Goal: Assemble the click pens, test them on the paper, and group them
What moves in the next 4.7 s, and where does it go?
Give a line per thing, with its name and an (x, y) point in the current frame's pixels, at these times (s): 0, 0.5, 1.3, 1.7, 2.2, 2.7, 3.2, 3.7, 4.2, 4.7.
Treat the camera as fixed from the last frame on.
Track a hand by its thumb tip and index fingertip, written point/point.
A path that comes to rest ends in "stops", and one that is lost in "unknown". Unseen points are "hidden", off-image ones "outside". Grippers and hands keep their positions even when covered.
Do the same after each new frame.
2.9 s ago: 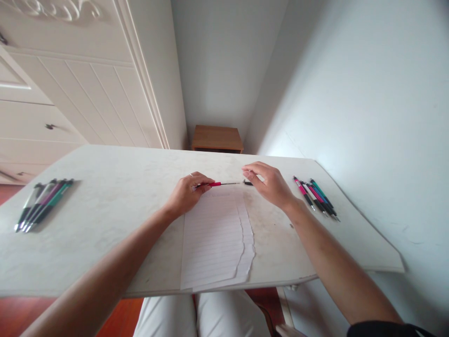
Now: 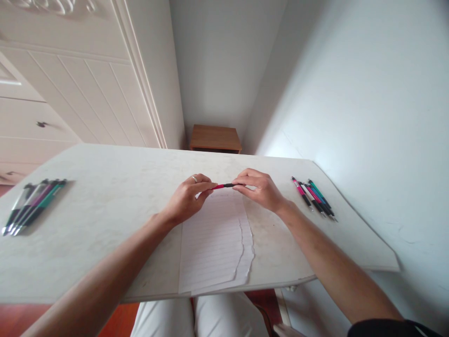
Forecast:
right hand: (234, 187)/(229, 186) (232, 184)/(231, 185) (234, 177)/(234, 192) (231, 185)/(232, 184) (232, 183)/(233, 187) (232, 179)/(233, 185) (234, 181)/(233, 181) (235, 184)/(234, 184) (234, 178)/(236, 184) (234, 174)/(237, 190)

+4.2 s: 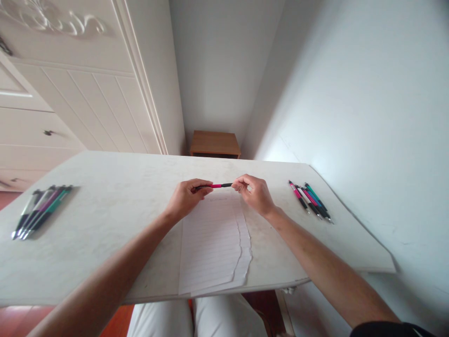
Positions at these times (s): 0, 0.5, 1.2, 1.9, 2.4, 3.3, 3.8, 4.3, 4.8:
left hand: (213, 188)/(213, 185) (211, 187)/(216, 183) (213, 188)/(215, 185) (207, 186)/(212, 183) (208, 187)/(213, 184) (213, 188)/(209, 174) (206, 182)/(203, 173) (208, 182)/(207, 182) (209, 187)/(206, 181)
right hand: (232, 183)/(234, 188) (231, 178)/(235, 194) (229, 183)/(229, 190) (224, 192)/(224, 187) (224, 191)/(224, 185) (231, 179)/(231, 196) stops

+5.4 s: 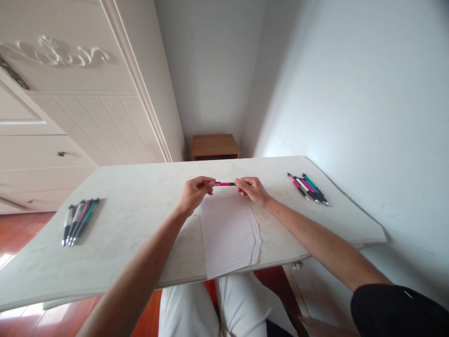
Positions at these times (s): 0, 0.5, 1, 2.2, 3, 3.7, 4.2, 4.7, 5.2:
pink click pen: (224, 183) (224, 181) (220, 182) (214, 177) (215, 180) (219, 184) stops
right hand: (235, 180)/(239, 193) (236, 179)/(237, 191) (230, 189)/(230, 181) (243, 178)/(242, 164) (240, 179)/(240, 177) (236, 183)/(237, 180) (235, 183)/(236, 181) (235, 181)/(235, 183) (237, 178)/(236, 181)

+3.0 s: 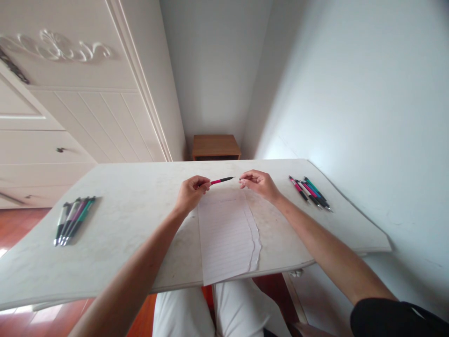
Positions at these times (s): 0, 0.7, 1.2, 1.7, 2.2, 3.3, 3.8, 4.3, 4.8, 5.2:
torn lined paper sheets: (227, 235) (227, 235) (227, 235) (227, 235) (227, 235) (227, 238) (229, 245) stops
right hand: (241, 182)/(241, 179) (237, 185)/(237, 182) (236, 185)/(236, 183) stops

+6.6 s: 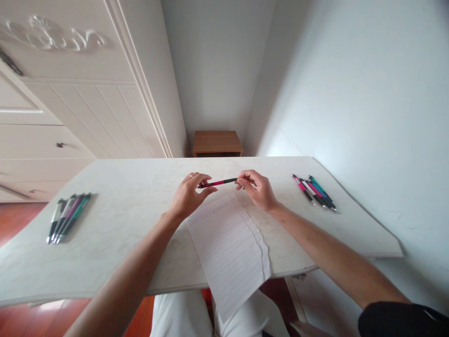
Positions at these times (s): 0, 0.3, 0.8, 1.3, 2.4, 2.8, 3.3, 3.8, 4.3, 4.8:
pink click pen: (219, 183) (222, 181) (226, 172) (231, 159) (258, 175) (240, 182) (268, 174) (270, 176) (253, 173) (254, 180)
torn lined paper sheets: (229, 247) (229, 247) (228, 231) stops
left hand: (217, 188)/(212, 181) (217, 199)/(209, 191) (210, 209)/(209, 187) (204, 196)/(214, 193) (209, 191)/(212, 189) (209, 192)/(212, 190) (211, 192)/(213, 190) (213, 191)/(214, 190) (215, 195)/(217, 193) (215, 193)/(216, 193)
right hand: (238, 179)/(239, 181) (241, 177)/(242, 177) (244, 173)/(246, 173) (248, 172)/(249, 171) (240, 178)/(234, 174) (241, 175)/(233, 180) (280, 153)/(276, 184) (288, 150)/(265, 169) (255, 162)/(244, 175) (238, 182)/(242, 183)

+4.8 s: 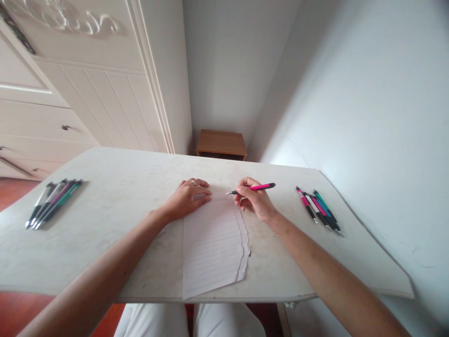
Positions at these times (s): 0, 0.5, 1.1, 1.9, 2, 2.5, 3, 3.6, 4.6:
right hand: (235, 188)/(240, 189) (233, 186)/(237, 191) (234, 194)/(234, 197) (235, 194)/(234, 198) (236, 193)/(235, 197) (235, 195)/(235, 198) (235, 195)/(235, 198) (238, 188)/(239, 192) (237, 190)/(238, 193)

